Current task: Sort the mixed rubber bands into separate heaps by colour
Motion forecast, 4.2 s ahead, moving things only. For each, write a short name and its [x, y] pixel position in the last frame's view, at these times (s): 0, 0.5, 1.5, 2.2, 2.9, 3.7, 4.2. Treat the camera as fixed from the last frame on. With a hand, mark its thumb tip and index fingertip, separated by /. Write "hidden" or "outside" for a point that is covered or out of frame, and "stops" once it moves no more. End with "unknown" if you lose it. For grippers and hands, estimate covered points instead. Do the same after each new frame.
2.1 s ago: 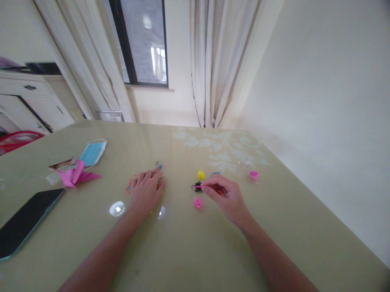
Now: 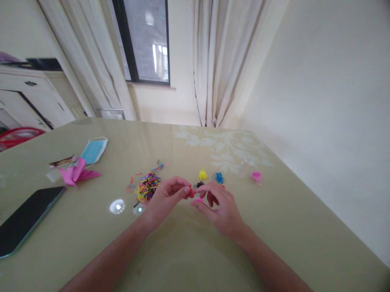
red rubber band: [191, 193] [204, 186] hidden hidden hidden hidden hidden
pink rubber band: hidden hidden hidden [185, 186] [212, 192] [200, 195] [199, 199]
left hand: [193, 188]/[191, 190] [181, 180]/[182, 184] [164, 176]/[164, 177] [187, 186]/[184, 187] [171, 179]/[173, 179] [162, 178]/[164, 180] [164, 177]/[166, 178]
right hand: [192, 201]/[195, 195] [206, 186]/[205, 192] [224, 182]/[223, 185] [210, 185]/[208, 185] [215, 187]/[209, 195] [204, 193]/[199, 194] [204, 199]/[199, 200]

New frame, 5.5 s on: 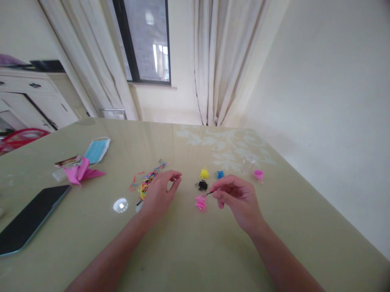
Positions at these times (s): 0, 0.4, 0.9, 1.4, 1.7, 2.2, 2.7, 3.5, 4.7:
black rubber band: [209, 193] [212, 189] [202, 182] hidden hidden hidden hidden hidden hidden
left hand: [180, 179]/[181, 177] [165, 180]/[166, 181] [165, 177]/[169, 176] [166, 168]/[169, 167] [166, 168]/[168, 167] [159, 173]/[168, 167] [157, 178]/[168, 168] [164, 173]/[171, 173] [193, 190]/[195, 183]
right hand: [212, 192]/[214, 189] [215, 188]/[218, 181] [204, 181]/[201, 179] [206, 181]/[203, 180] [204, 182]/[200, 182] [204, 184]/[199, 184] [203, 185]/[198, 186] [203, 186]/[197, 186] [199, 196]/[193, 192]

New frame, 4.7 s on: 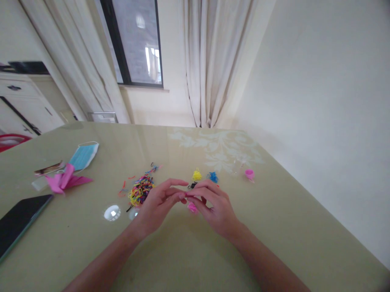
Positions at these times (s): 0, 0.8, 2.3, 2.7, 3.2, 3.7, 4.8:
pink rubber band: [186, 196] [198, 188] hidden hidden hidden hidden hidden
blue rubber band: hidden hidden [188, 197] [189, 195] [194, 190] [214, 174] hidden
left hand: [185, 192]/[188, 185] [169, 173]/[172, 176] [189, 192]/[188, 196] [187, 190]/[183, 197] [182, 184]/[181, 194] [155, 178]/[152, 176] [156, 169]/[157, 168]
right hand: [191, 198]/[185, 195] [203, 186]/[201, 188] [189, 199]/[189, 198] [193, 194]/[191, 197] [199, 189]/[197, 192] [217, 175]/[214, 177] [212, 174]/[209, 177]

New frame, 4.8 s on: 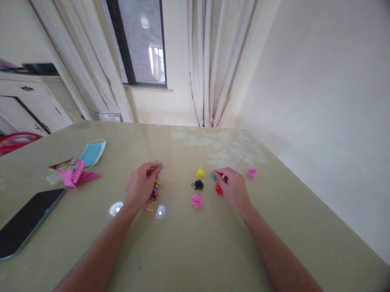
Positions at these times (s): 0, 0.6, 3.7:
blue rubber band: [162, 167] [193, 189] [215, 165]
left hand: [161, 167]/[161, 166] [194, 193]/[191, 189] unknown
right hand: [215, 172]/[212, 175] [196, 189]/[192, 190] [219, 166]/[216, 167]

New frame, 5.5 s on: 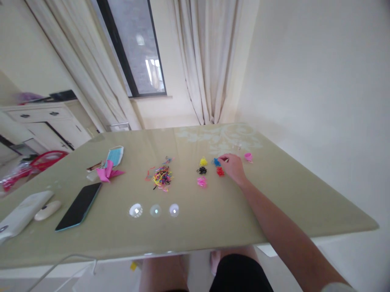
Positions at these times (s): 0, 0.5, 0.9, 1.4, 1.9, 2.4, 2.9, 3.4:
right hand: [218, 159]/[216, 161] [218, 158]/[217, 160] [219, 159]/[218, 161] [220, 159]/[219, 162] [221, 160]/[219, 162] [221, 161]/[218, 163] [205, 166]/[205, 165] [201, 170]/[200, 173]

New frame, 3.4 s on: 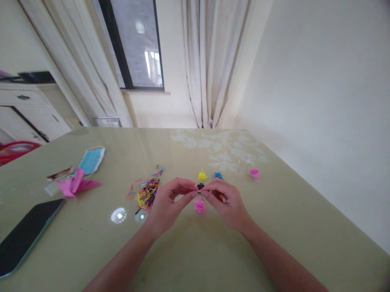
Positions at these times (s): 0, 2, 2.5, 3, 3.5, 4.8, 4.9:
pink rubber band: [199, 192] [202, 185] [205, 185] [202, 186] [201, 195] [200, 202] hidden

